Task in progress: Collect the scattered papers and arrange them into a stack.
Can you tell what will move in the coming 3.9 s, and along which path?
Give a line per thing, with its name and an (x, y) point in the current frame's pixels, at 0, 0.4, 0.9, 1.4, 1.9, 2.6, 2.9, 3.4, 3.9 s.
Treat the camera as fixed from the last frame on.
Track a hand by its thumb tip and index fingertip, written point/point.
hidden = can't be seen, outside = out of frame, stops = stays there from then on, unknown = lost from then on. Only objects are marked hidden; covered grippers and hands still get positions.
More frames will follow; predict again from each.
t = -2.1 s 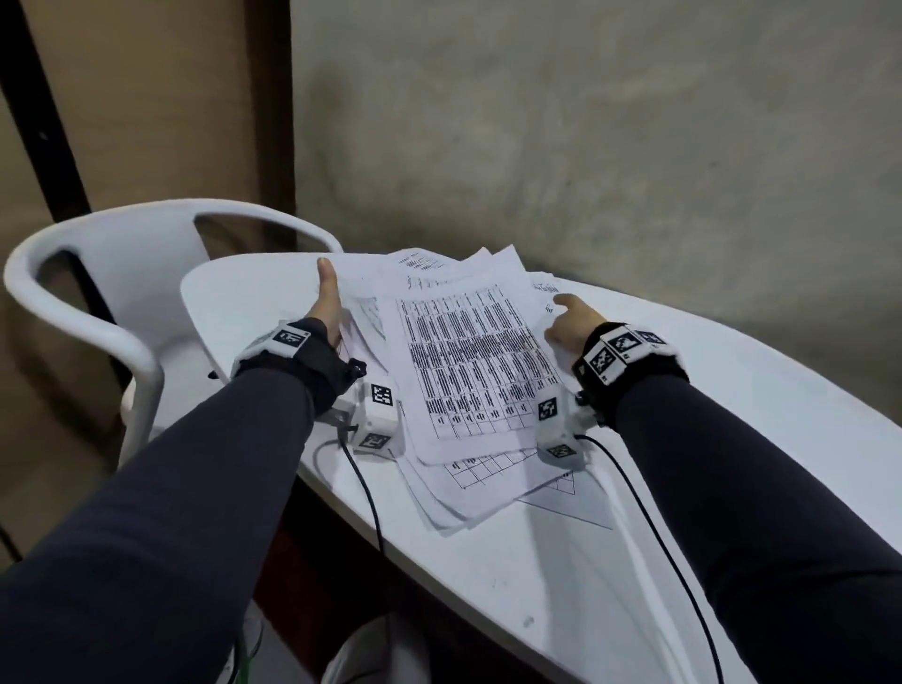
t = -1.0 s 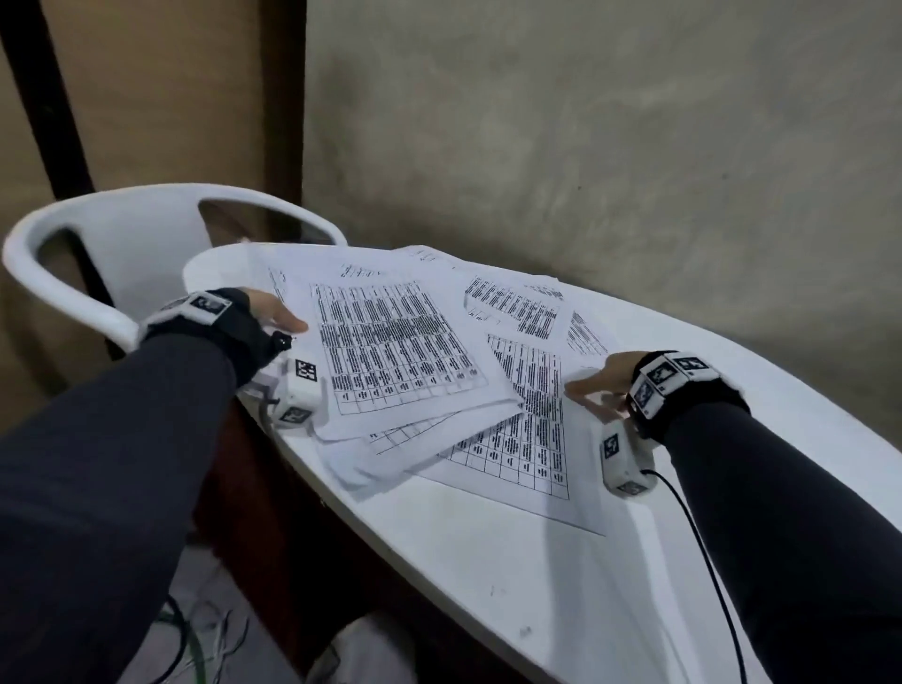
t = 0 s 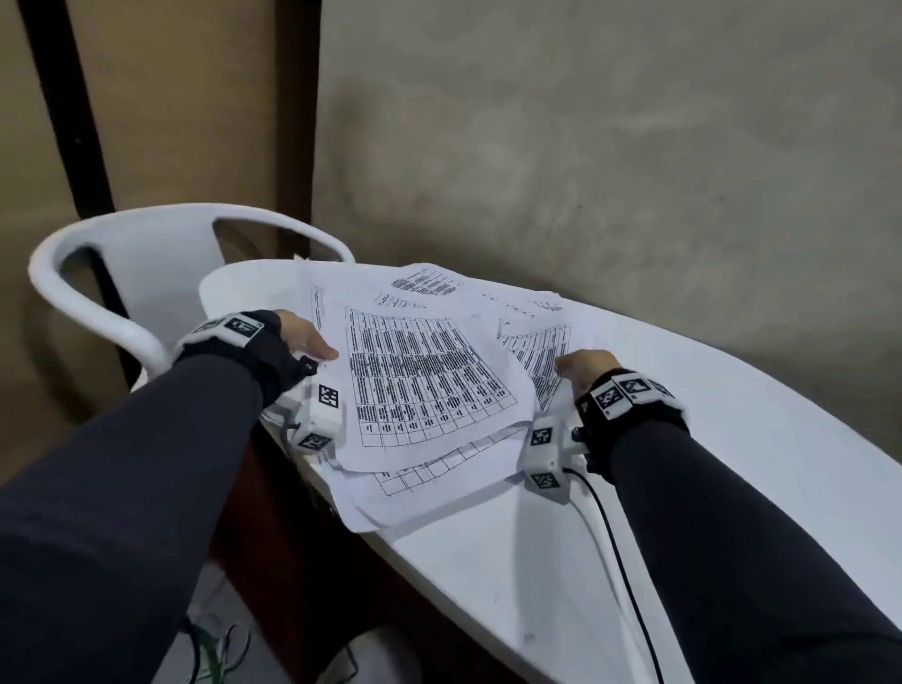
stack of printed white papers: (423, 378) (431, 384) (429, 389) (430, 398) (437, 388) (415, 378) (413, 376) (414, 369) (400, 372)
left hand: (336, 353)/(313, 350) (338, 361)/(322, 358) (340, 366)/(328, 361) (342, 357)/(322, 367) (347, 344)/(329, 364) (334, 366)/(334, 361) (334, 349)/(325, 355) (342, 350)/(328, 355) (346, 346)/(334, 353)
right hand: (553, 367)/(557, 369) (554, 370)/(577, 373) (674, 219)/(695, 173) (550, 311)/(543, 302) (539, 265)/(551, 270) (502, 301)/(516, 335) (493, 378)/(550, 351) (554, 301)/(559, 296) (349, 363)/(354, 380)

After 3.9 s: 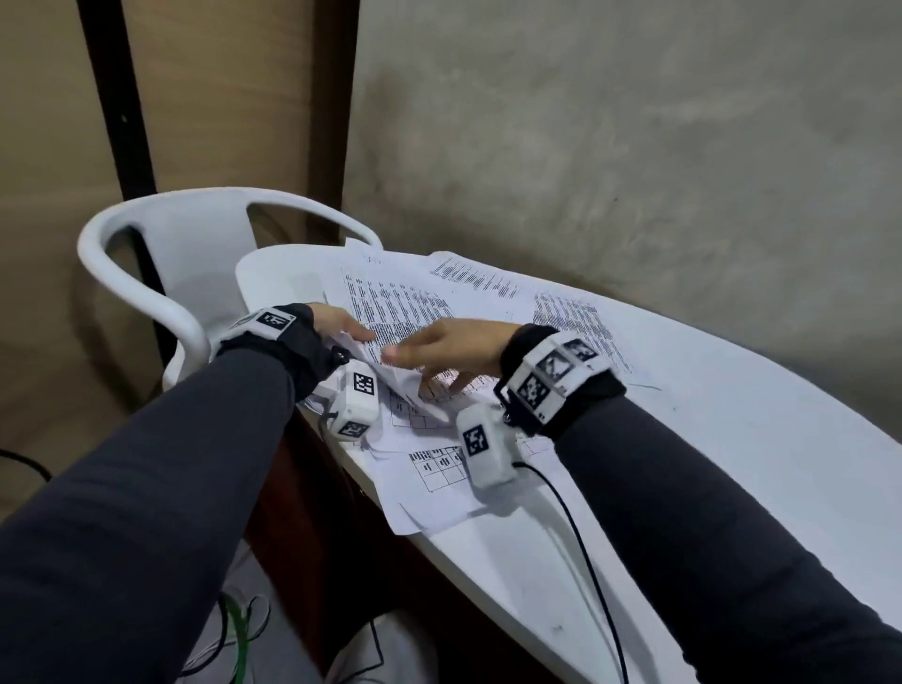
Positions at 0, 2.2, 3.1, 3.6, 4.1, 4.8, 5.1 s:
stack of printed white papers: (430, 360) (440, 368) (448, 368) (445, 369) (446, 369) (479, 365) (526, 393)
left hand: (377, 332)/(365, 339) (368, 341)/(349, 335) (365, 341)/(344, 336) (364, 339)/(348, 335) (365, 341)/(351, 336) (409, 309)/(381, 341) (448, 351)/(445, 366)
right hand: (382, 348)/(385, 366) (536, 343)/(560, 373) unknown

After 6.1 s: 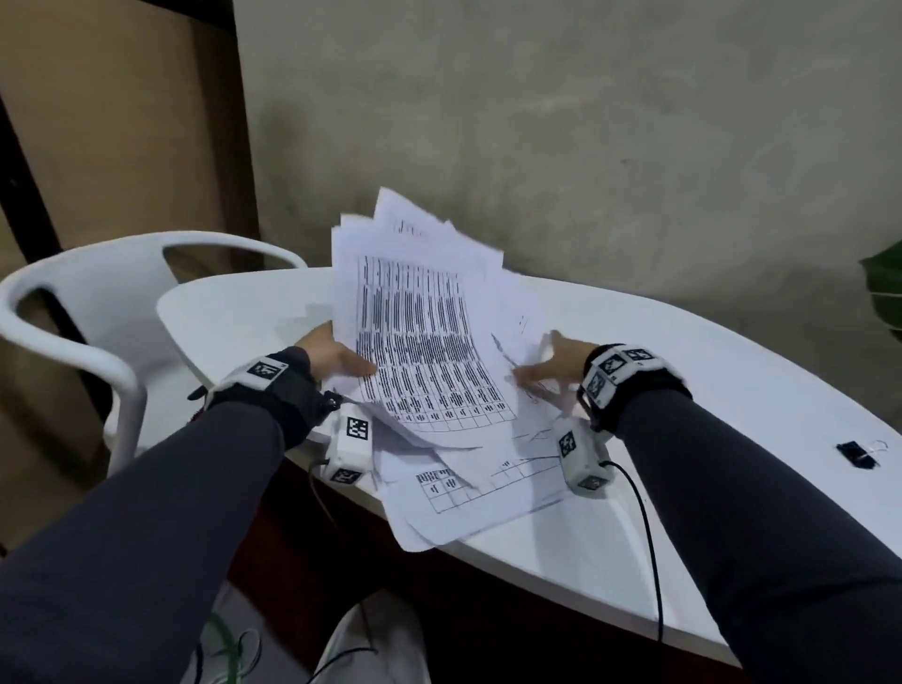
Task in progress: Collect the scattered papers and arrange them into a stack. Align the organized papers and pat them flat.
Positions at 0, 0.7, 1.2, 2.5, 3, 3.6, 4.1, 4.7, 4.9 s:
stack of printed white papers: (437, 360) (530, 171) (530, 243) (558, 249) (549, 267) (547, 263) (550, 275) stops
left hand: (377, 373)/(369, 340) (457, 190)/(414, 173) (493, 268)/(465, 241) (568, 197)/(471, 145) (538, 233)/(472, 201) (526, 216)/(474, 203) (520, 222)/(474, 217) (546, 154)/(499, 100) (546, 171)/(514, 79)
right hand: (509, 370)/(550, 343) (647, 200)/(649, 231) (604, 280)/(602, 292) (632, 197)/(646, 195) (640, 188)/(670, 183) (609, 234)/(626, 232) (604, 271)/(617, 270) (647, 191)/(703, 154) (654, 179)/(721, 112)

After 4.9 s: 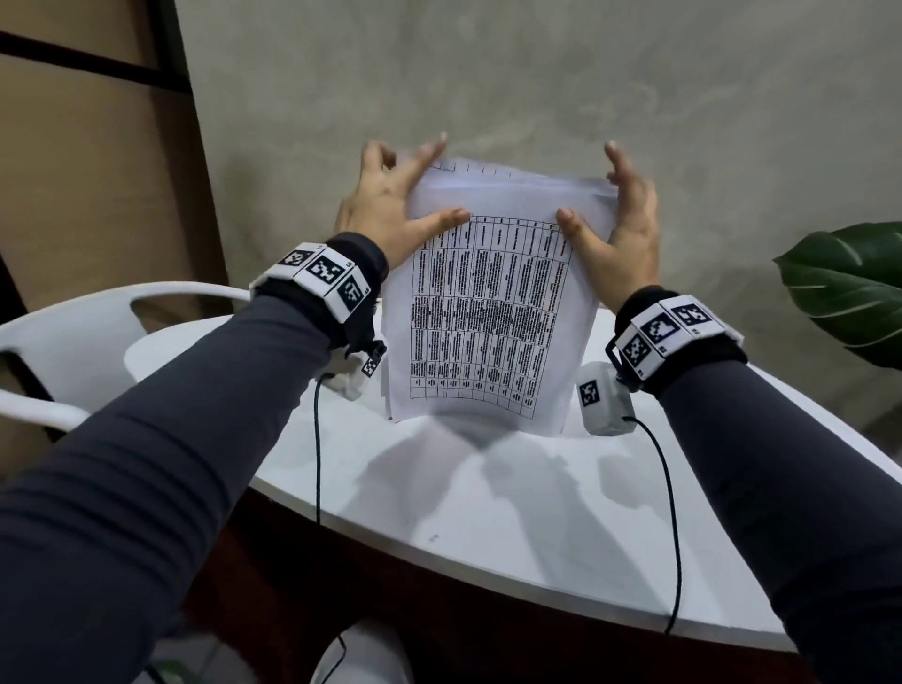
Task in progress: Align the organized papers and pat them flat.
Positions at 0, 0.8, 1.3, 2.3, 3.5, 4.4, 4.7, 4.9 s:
stack of printed white papers: (486, 303) (484, 311) (494, 279) (500, 296) (487, 322) (495, 274) (513, 261) (494, 342)
left hand: (466, 208)/(432, 134) (404, 237)/(402, 195) (397, 262)/(386, 245) (447, 219)/(444, 186) (460, 261)/(428, 231) (413, 261)/(368, 237) (435, 245)/(423, 232) (424, 335)/(424, 314)
right hand: (561, 207)/(608, 149) (489, 244)/(472, 205) (560, 276)/(579, 258) (541, 254)/(544, 261) (570, 208)/(582, 187) (590, 226)/(596, 219) (608, 246)/(605, 241) (562, 341)/(560, 336)

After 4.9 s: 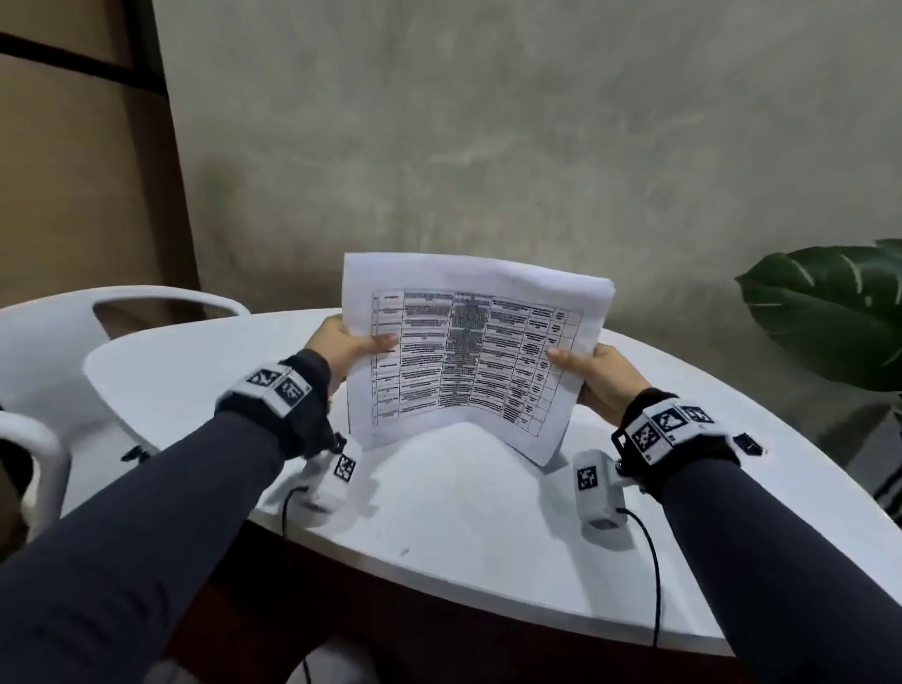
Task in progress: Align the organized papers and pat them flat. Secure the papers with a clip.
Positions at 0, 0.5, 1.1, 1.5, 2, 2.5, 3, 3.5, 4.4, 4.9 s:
stack of printed white papers: (469, 353) (505, 319) (478, 329) (474, 328) (474, 328) (484, 324) (484, 322) (498, 318) (490, 327) (481, 329)
black binder clip: (748, 444) (748, 444) (748, 444) (748, 444) (748, 444) (748, 444) (748, 444) (717, 364) (652, 195) (522, 152)
left hand: (399, 345)/(400, 324) (454, 239)/(454, 209) (441, 321)/(422, 305) (442, 247)/(396, 216) (446, 288)/(422, 279) (450, 279)/(422, 289) (450, 294)/(433, 294) (461, 294)/(446, 285) (444, 307)/(431, 296) (446, 308)/(432, 302)
right hand: (536, 353)/(534, 347) (513, 261)/(523, 255) (524, 324)/(531, 315) (553, 241)/(610, 187) (513, 315)/(532, 312) (525, 320)/(535, 323) (522, 319)/(529, 312) (721, 427)/(753, 422) (665, 176)/(677, 162) (523, 146)/(508, 128)

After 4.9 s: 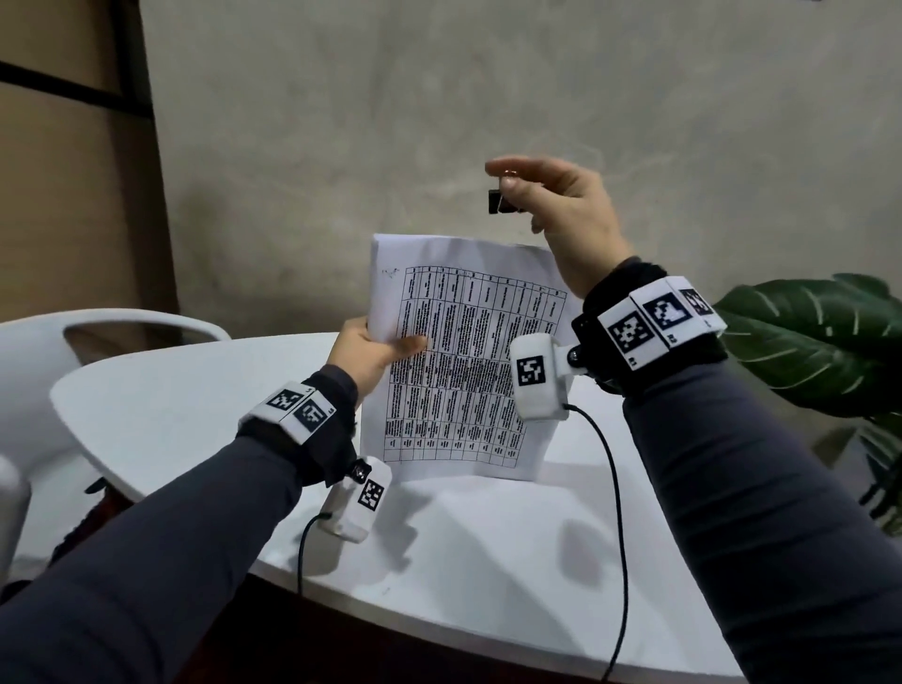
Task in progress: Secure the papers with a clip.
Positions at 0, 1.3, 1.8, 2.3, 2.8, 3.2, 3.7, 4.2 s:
stack of printed white papers: (465, 360) (467, 358) (465, 359) (467, 361) (460, 359) (466, 365) (446, 321) (465, 336)
black binder clip: (503, 200) (482, 217) (479, 243) (489, 255) (480, 250) (489, 253) (452, 196) (479, 263)
left hand: (430, 339)/(416, 333) (429, 340)/(421, 330) (437, 339)/(419, 328) (426, 343)/(419, 331) (422, 336)/(413, 327) (426, 342)/(418, 329) (403, 297)/(386, 292) (402, 363)/(408, 341)
right hand: (505, 188)/(490, 172) (489, 221)/(489, 187) (483, 236)/(483, 221) (488, 236)/(481, 219) (484, 262)/(495, 269) (466, 285)/(462, 220) (523, 303)/(553, 277) (527, 349)/(523, 364)

